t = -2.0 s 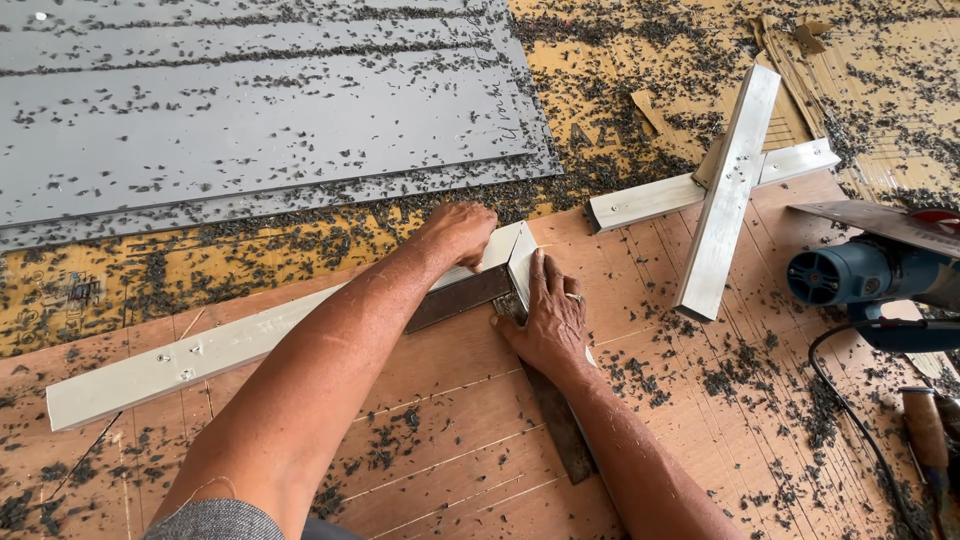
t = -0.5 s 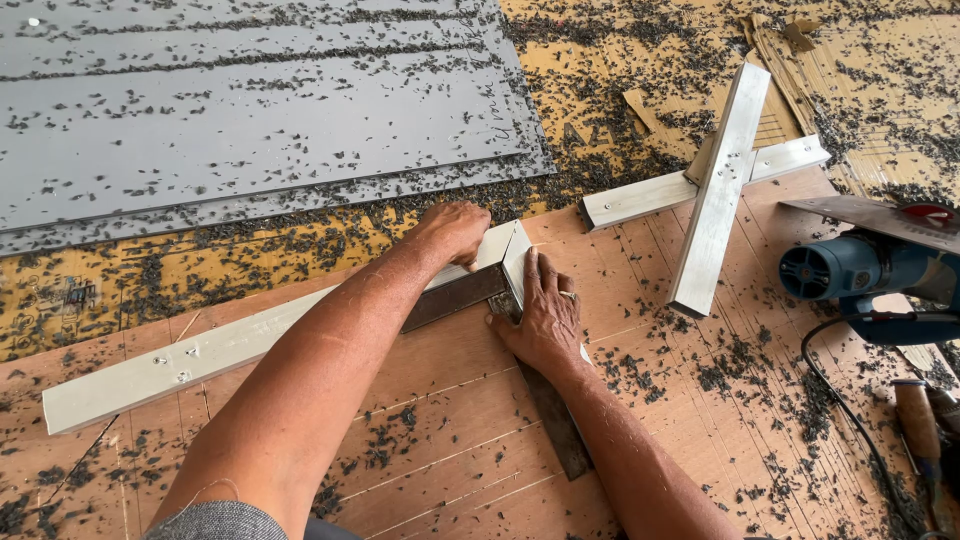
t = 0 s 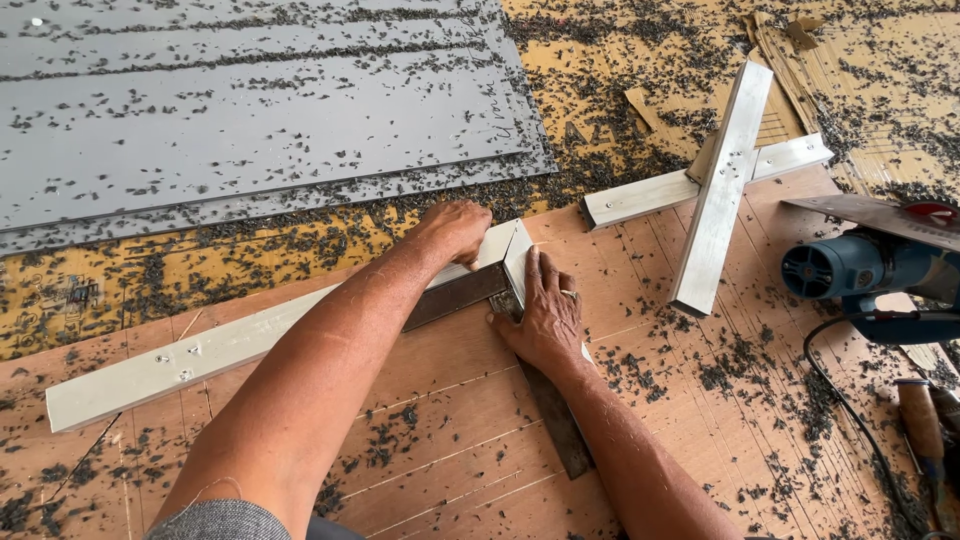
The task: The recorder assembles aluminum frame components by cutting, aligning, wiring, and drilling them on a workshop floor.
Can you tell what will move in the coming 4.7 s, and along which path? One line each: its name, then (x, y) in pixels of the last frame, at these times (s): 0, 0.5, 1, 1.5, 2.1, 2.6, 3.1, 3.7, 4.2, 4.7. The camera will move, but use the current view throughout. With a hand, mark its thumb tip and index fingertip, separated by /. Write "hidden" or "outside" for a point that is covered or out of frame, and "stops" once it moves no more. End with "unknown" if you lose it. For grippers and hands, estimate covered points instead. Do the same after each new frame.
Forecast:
long mitered aluminum tube: (273, 327) (272, 329) (277, 319) (270, 328) (235, 339) (204, 351) (178, 411) (116, 465) outside hidden
shorter mitered aluminum tube: (518, 270) (518, 269) (535, 317) (561, 363) (551, 363) (531, 361) (539, 353) (441, 337) (283, 396) (140, 453)
metal try square: (543, 393) (543, 393) (543, 393) (543, 393) (543, 393) (543, 393) (543, 393) (543, 393) outside hidden
left hand: (468, 267)/(463, 243) (468, 267)/(464, 240) (469, 320)/(451, 232) (448, 311)/(423, 248) (411, 284)/(388, 242) (396, 345)/(368, 256) (380, 346)/(361, 292) (316, 353)/(297, 304) (3, 471)/outside (128, 440)/(108, 395)
right hand: (491, 321)/(539, 250) (492, 323)/(540, 250) (512, 352)/(558, 294) (541, 380)/(582, 344) (505, 405)/(579, 342) (493, 405)/(550, 341) (522, 385)/(564, 345) (428, 378)/(462, 329) (348, 445)/(342, 376) (395, 444)/(396, 398)

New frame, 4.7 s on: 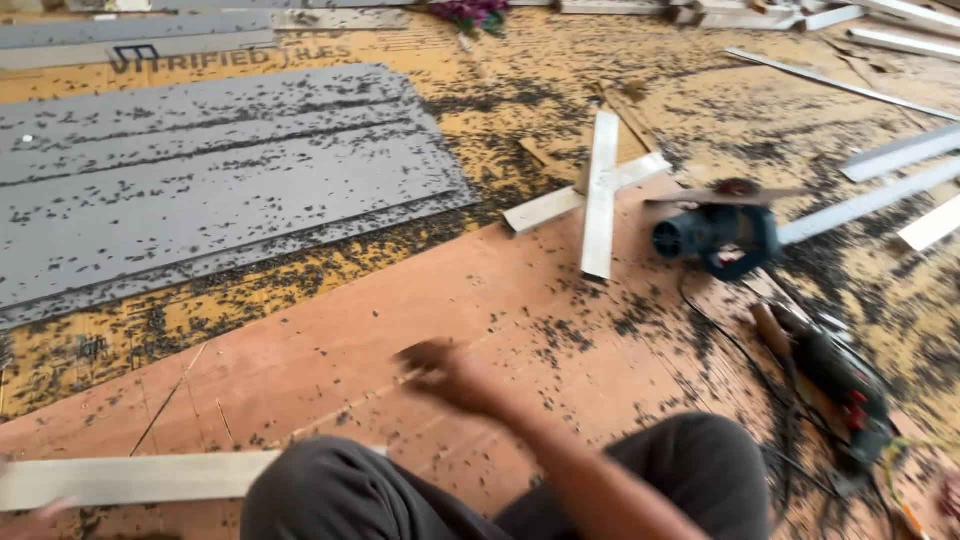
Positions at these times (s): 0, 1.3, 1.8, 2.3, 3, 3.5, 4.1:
orange and white socket on yellow-green wire: hidden hidden hidden (956, 459) (956, 459) outside (953, 419)
left hand: (154, 466)/(129, 429) (341, 318)/(336, 304) unknown

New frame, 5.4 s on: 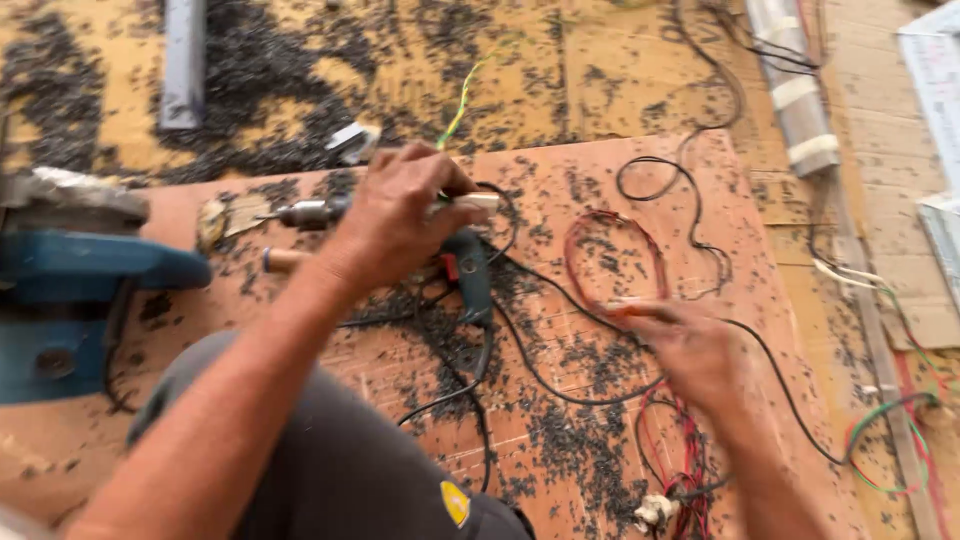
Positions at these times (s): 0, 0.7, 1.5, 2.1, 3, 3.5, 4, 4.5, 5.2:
orange and white socket on yellow-green wire: (474, 201) (515, 210) (521, 211) (538, 229) (548, 251) (535, 256) (535, 264) (537, 253) (532, 252)
white plug on red twisted wire: (615, 309) (519, 345) stops
black power cord with bare ends: (696, 225) (709, 210) (657, 197) (653, 190) (589, 228) (567, 233) (568, 234) (584, 238) (568, 243)
left hand: (462, 209)/(444, 203) (511, 220)/(511, 200) (520, 224)/(513, 205) (533, 240)/(525, 225) (546, 268)/(532, 256) (536, 273)/(518, 256) (532, 279)/(520, 258) (548, 276)/(519, 254) (526, 264)/(513, 247)
right hand: (647, 307)/(642, 291) (716, 248)/(736, 244) (673, 238)/(651, 238) (629, 223)/(625, 210) (559, 268)/(562, 261) (559, 267)/(558, 261) (562, 268)/(559, 250) (552, 265)/(559, 260) (531, 290)/(530, 270)

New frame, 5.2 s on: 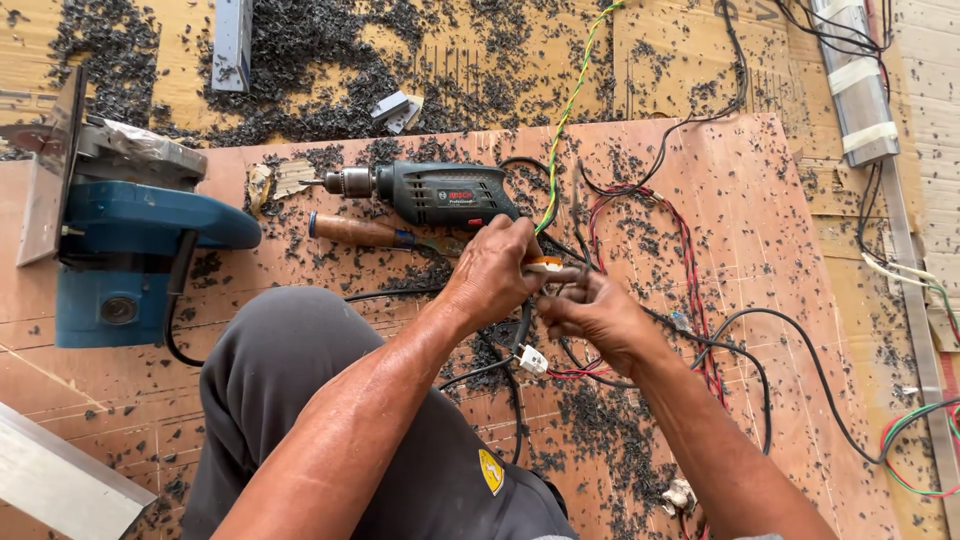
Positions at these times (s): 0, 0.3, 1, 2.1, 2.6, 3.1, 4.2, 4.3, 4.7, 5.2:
black power cord with bare ends: (582, 258) (586, 263) (645, 218) (629, 215) (626, 221) (624, 217) (610, 247) (610, 253) (611, 273) (604, 243)
left hand: (540, 276)/(527, 258) (553, 272)/(533, 259) (553, 277)/(545, 263) (551, 279)/(546, 263) (555, 277)/(543, 260) (557, 268)/(543, 258) (558, 273)/(538, 263) stops
right hand: (544, 302)/(544, 281) (551, 291)/(549, 285) (627, 232)/(622, 222) (606, 245)/(606, 230) (598, 252)/(600, 239) (593, 250)/(596, 243) (622, 224)/(620, 206) (601, 225)/(599, 217) (577, 282)/(582, 290) (600, 190)/(592, 192)

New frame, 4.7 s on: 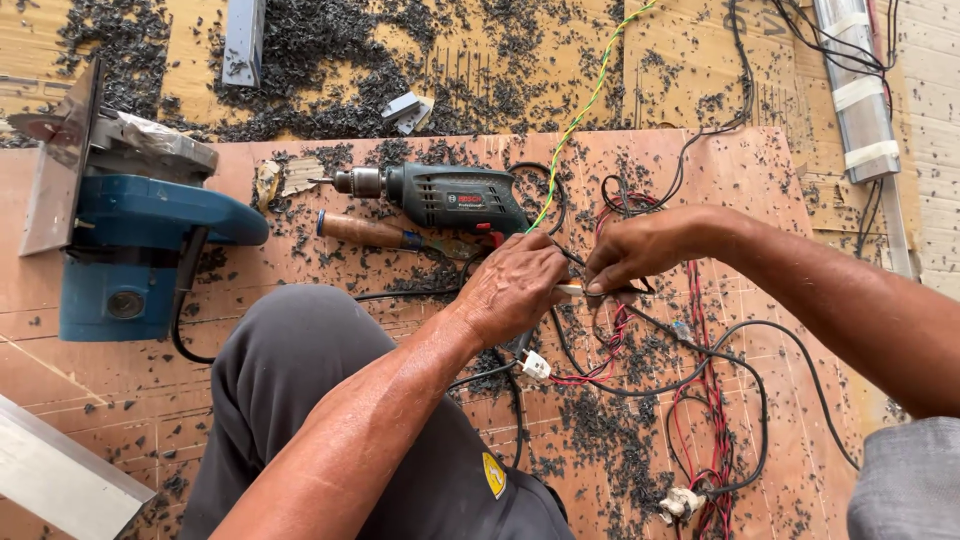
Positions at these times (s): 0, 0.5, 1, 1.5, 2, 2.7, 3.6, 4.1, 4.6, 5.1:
dark green Bosch electric drill: (458, 198) (458, 198) (458, 198) (458, 198) (458, 198) (418, 225) (424, 227) (462, 183) hidden hidden
orange and white socket on yellow-green wire: (569, 288) (568, 284) (555, 269) (558, 264) (563, 270) (637, 286) hidden hidden hidden hidden
black power cord with bare ends: (630, 288) (623, 252) (630, 251) (627, 253) (612, 263) outside stops
left hand: (571, 299)/(556, 281) (571, 291)/(552, 278) (561, 277)/(546, 268) (565, 275)/(546, 263) (568, 280)/(556, 267) (547, 285)/(524, 242) (496, 253)/(501, 186) (537, 262)/(544, 139) unknown
right hand: (595, 296)/(599, 304) (622, 204)/(614, 206) (643, 214)/(635, 200) (618, 240)/(618, 234) (602, 251)/(604, 241) (666, 262)/(665, 239) unknown

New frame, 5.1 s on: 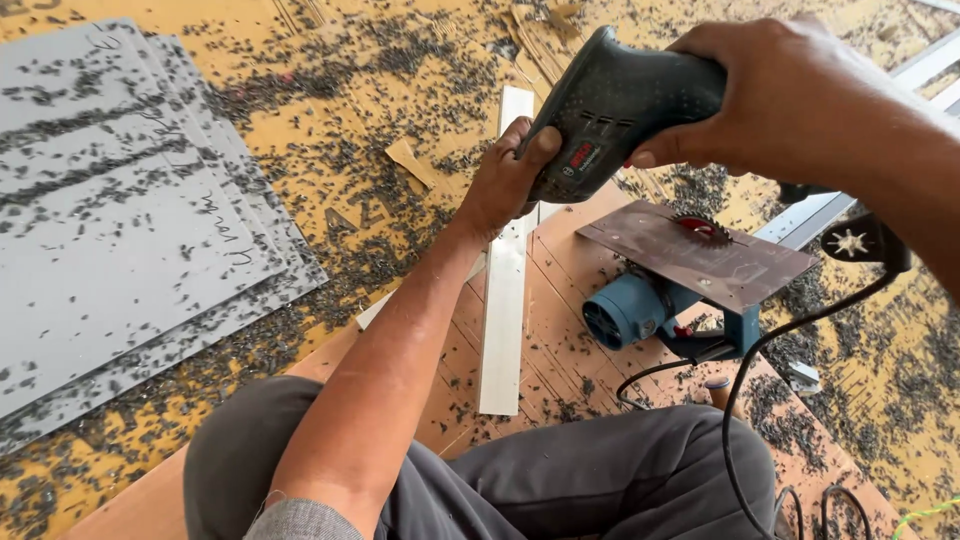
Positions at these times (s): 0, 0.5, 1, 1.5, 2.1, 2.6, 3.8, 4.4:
dark green Bosch electric drill: (607, 117) (585, 134) (579, 139) (575, 148) (591, 130) stops
left hand: (550, 134)/(553, 143) (543, 146)/(545, 159) (539, 155)/(547, 156) (558, 124)/(560, 136) (568, 103)/(566, 125) (560, 106)/(562, 123) (565, 112)/(563, 125) (560, 101)/(561, 124)
right hand: (646, 168)/(685, 74) (623, 173)/(649, 90) (612, 187)/(645, 102) (603, 202)/(636, 105) (615, 176)/(648, 93) stops

